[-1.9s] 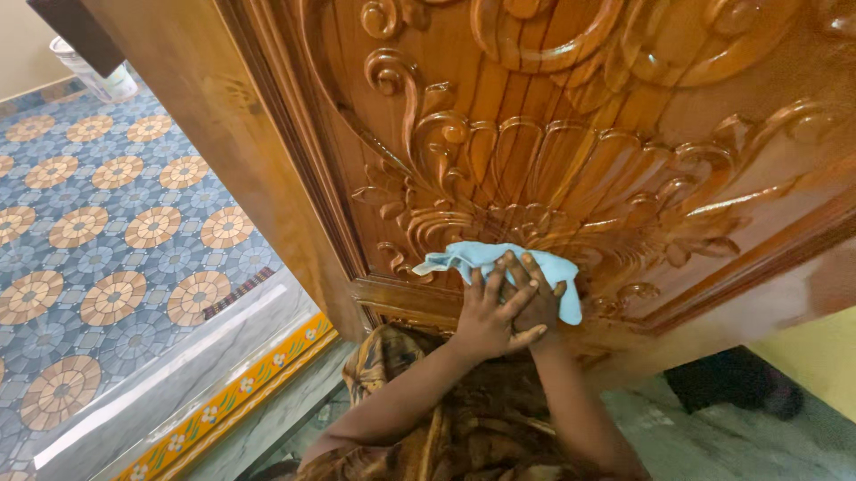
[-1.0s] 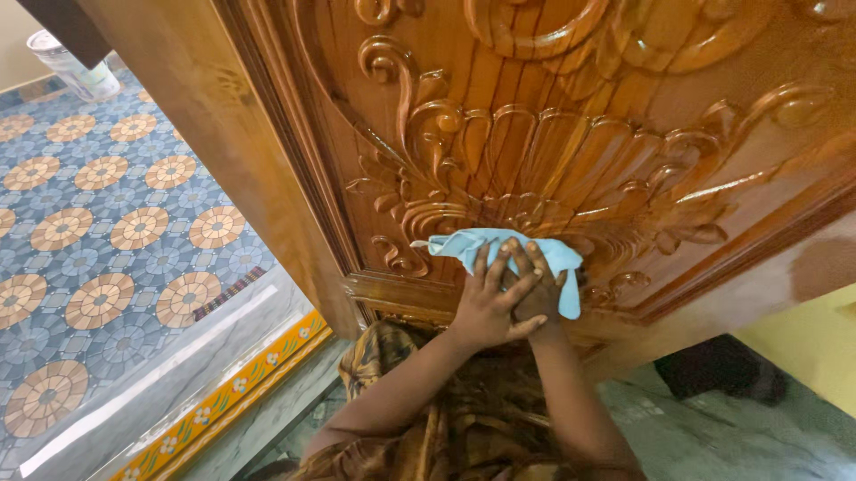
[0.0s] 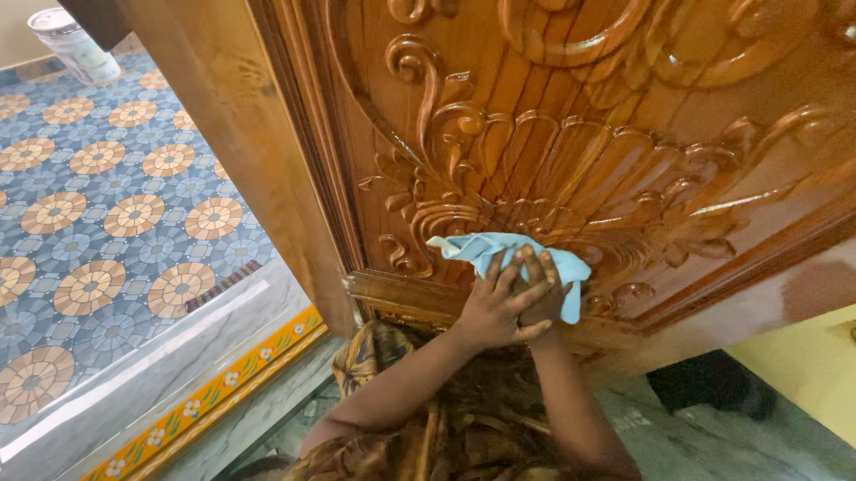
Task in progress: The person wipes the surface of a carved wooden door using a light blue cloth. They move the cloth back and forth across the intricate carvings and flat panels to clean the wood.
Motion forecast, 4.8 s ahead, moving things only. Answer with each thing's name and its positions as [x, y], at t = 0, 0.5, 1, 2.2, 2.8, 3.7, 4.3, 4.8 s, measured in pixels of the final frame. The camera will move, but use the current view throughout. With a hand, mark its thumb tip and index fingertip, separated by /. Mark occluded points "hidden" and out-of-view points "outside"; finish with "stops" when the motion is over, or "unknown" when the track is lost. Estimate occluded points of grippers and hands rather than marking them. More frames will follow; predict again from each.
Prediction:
light blue cloth: [514, 257] [469, 218] [497, 261] [471, 230] [433, 240] [440, 244] [422, 214] [485, 247]
left hand: [550, 322]/[550, 278] [509, 283]/[493, 233] [534, 323]/[526, 278] [505, 300]/[498, 251] [477, 296]/[449, 251] [483, 303]/[458, 257] [468, 283]/[438, 229] [521, 321]/[517, 270]
right hand: [495, 283]/[507, 258] [441, 244]/[452, 210] [478, 286]/[487, 258] [451, 255]/[447, 225] [419, 277]/[415, 244] [434, 284]/[426, 252] [410, 257]/[402, 221] [471, 279]/[471, 250]

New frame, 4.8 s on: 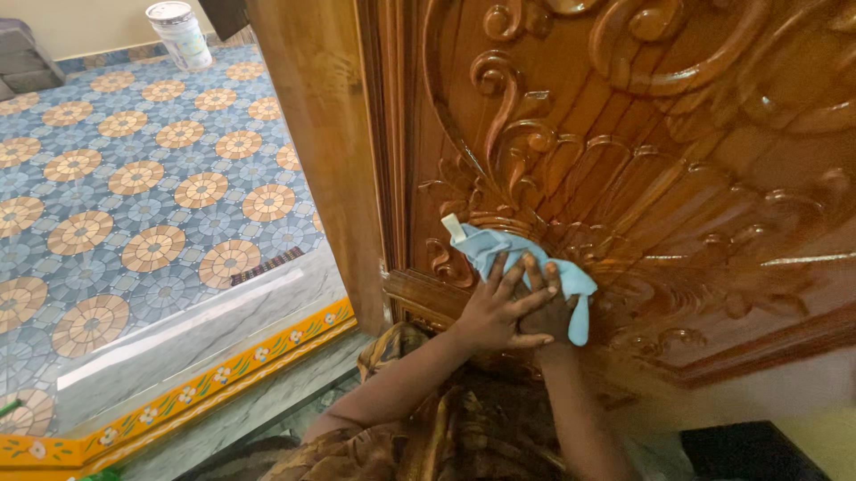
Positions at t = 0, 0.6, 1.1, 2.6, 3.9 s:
light blue cloth: [524, 262] [497, 257] [509, 226] [523, 265] [495, 221]
left hand: [550, 341]/[555, 288] [529, 330]/[518, 276] [533, 305]/[528, 245] [547, 341]/[551, 285] [495, 261]/[483, 222]
right hand: [505, 291]/[510, 262] [486, 285]/[485, 256] [487, 256]/[491, 224] [508, 291]/[513, 265] [497, 251]/[483, 234]

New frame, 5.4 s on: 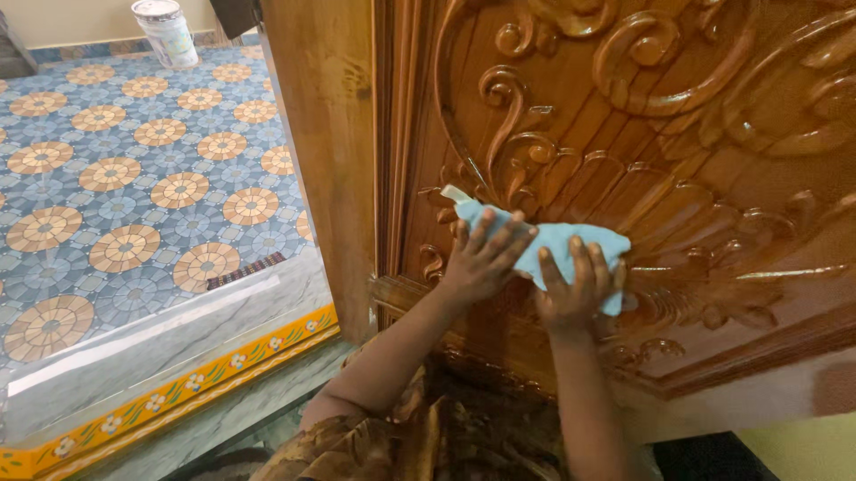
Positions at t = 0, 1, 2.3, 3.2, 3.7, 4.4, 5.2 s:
light blue cloth: [543, 246] [512, 245] [550, 271] [524, 266] [529, 243] [524, 261] [521, 253]
left hand: [529, 269]/[530, 230] [503, 261]/[499, 233] [521, 285]/[537, 268] [495, 279]/[510, 253] [524, 275]/[517, 235] [509, 283]/[511, 251] [506, 273]/[512, 241]
right hand: [538, 268]/[543, 248] [522, 263]/[506, 245] [566, 302]/[548, 276] [541, 296]/[525, 273] [544, 274]/[532, 250] [541, 287]/[524, 268] [534, 277]/[522, 259]

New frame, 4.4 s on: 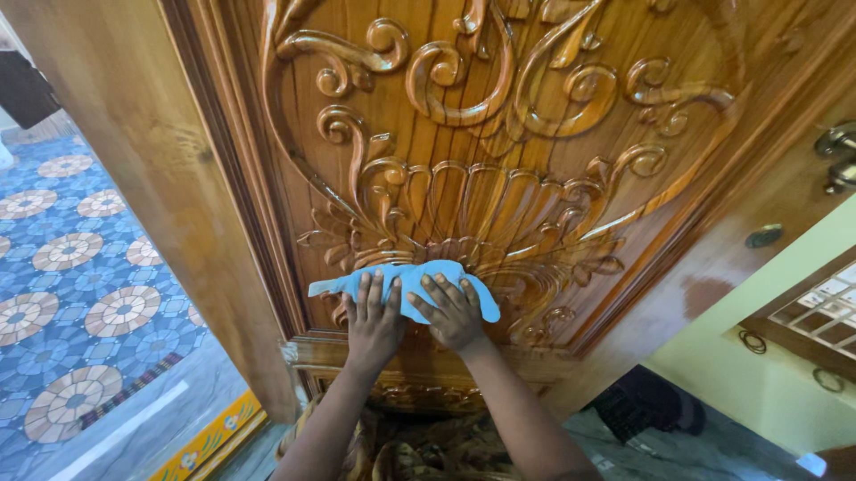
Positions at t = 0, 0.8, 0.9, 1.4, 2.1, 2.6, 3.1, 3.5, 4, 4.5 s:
light blue cloth: [409, 286] [407, 279] [405, 288] [408, 289] [425, 297] [352, 286] [408, 278] [356, 289] [420, 279] [413, 297]
left hand: [405, 310]/[395, 281] [400, 301]/[395, 271] [400, 312]/[393, 282] [395, 304]/[408, 282] [416, 306]/[428, 289] [339, 298]/[338, 281] [399, 285]/[410, 269] [350, 303]/[343, 286] [409, 288]/[421, 273] [401, 313]/[408, 296]
right hand: [430, 305]/[409, 292] [424, 297]/[408, 284] [424, 305]/[407, 292] [418, 310]/[411, 285] [447, 314]/[434, 295] [372, 299]/[344, 289] [429, 291]/[413, 276] [374, 302]/[347, 291] [439, 303]/[429, 283] [436, 315]/[414, 301]

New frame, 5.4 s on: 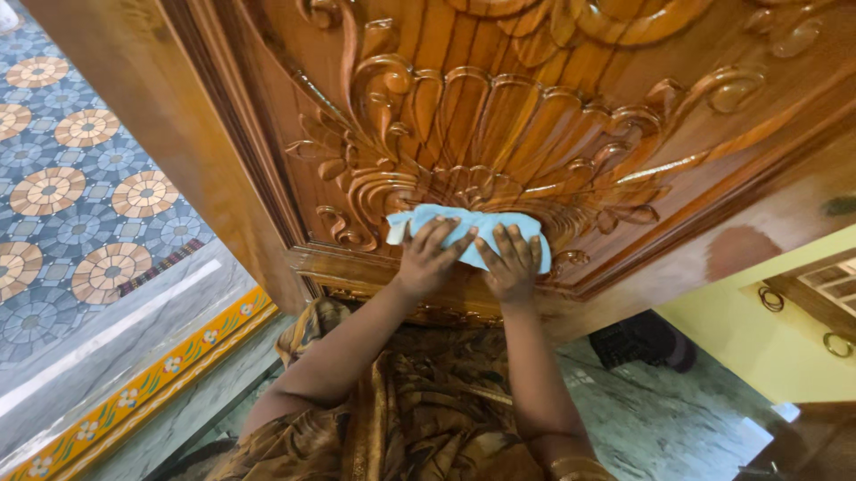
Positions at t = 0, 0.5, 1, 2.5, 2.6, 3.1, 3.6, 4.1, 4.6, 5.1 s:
light blue cloth: [471, 234] [533, 208] [495, 237] [397, 220] [408, 233] [436, 192] [437, 238] [423, 196] [453, 233] [403, 186]
left hand: [457, 248]/[472, 231] [516, 220]/[540, 199] [480, 250]/[501, 234] [384, 230]/[394, 212] [391, 246]/[405, 227] [409, 203]/[433, 185] [411, 245]/[432, 231] [401, 205]/[419, 188] [429, 245]/[448, 229] [394, 192]/[401, 172]
right hand: [490, 255]/[478, 235] [524, 224]/[549, 212] [500, 272]/[510, 237] [426, 235]/[399, 220] [438, 252]/[413, 234] [439, 209]/[438, 191] [458, 257]/[440, 238] [453, 215]/[427, 197] [475, 251]/[455, 236] [426, 212]/[409, 186]

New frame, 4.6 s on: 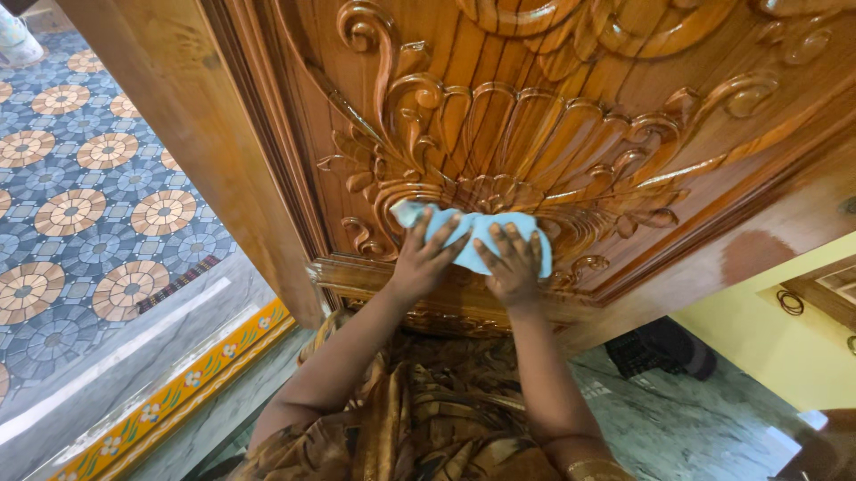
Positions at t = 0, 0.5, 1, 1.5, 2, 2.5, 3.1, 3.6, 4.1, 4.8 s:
light blue cloth: [472, 237] [425, 191] [433, 229] [386, 214] [499, 219] [508, 238] [562, 199] [582, 255] [556, 231] [511, 215]
left hand: [448, 248]/[468, 232] [416, 197]/[423, 177] [406, 238]/[428, 218] [374, 223]/[377, 201] [477, 228]/[497, 210] [492, 251]/[510, 230] [535, 216]/[557, 190] [546, 272]/[575, 250] [519, 245]/[548, 228] [494, 230]/[510, 210]
right hand: [494, 254]/[474, 239] [447, 216]/[431, 191] [461, 255]/[438, 232] [412, 230]/[385, 215] [500, 249]/[511, 220] [527, 258]/[516, 237] [554, 222]/[573, 198] [572, 282]/[588, 251] [558, 258]/[582, 224] [530, 230]/[537, 203]

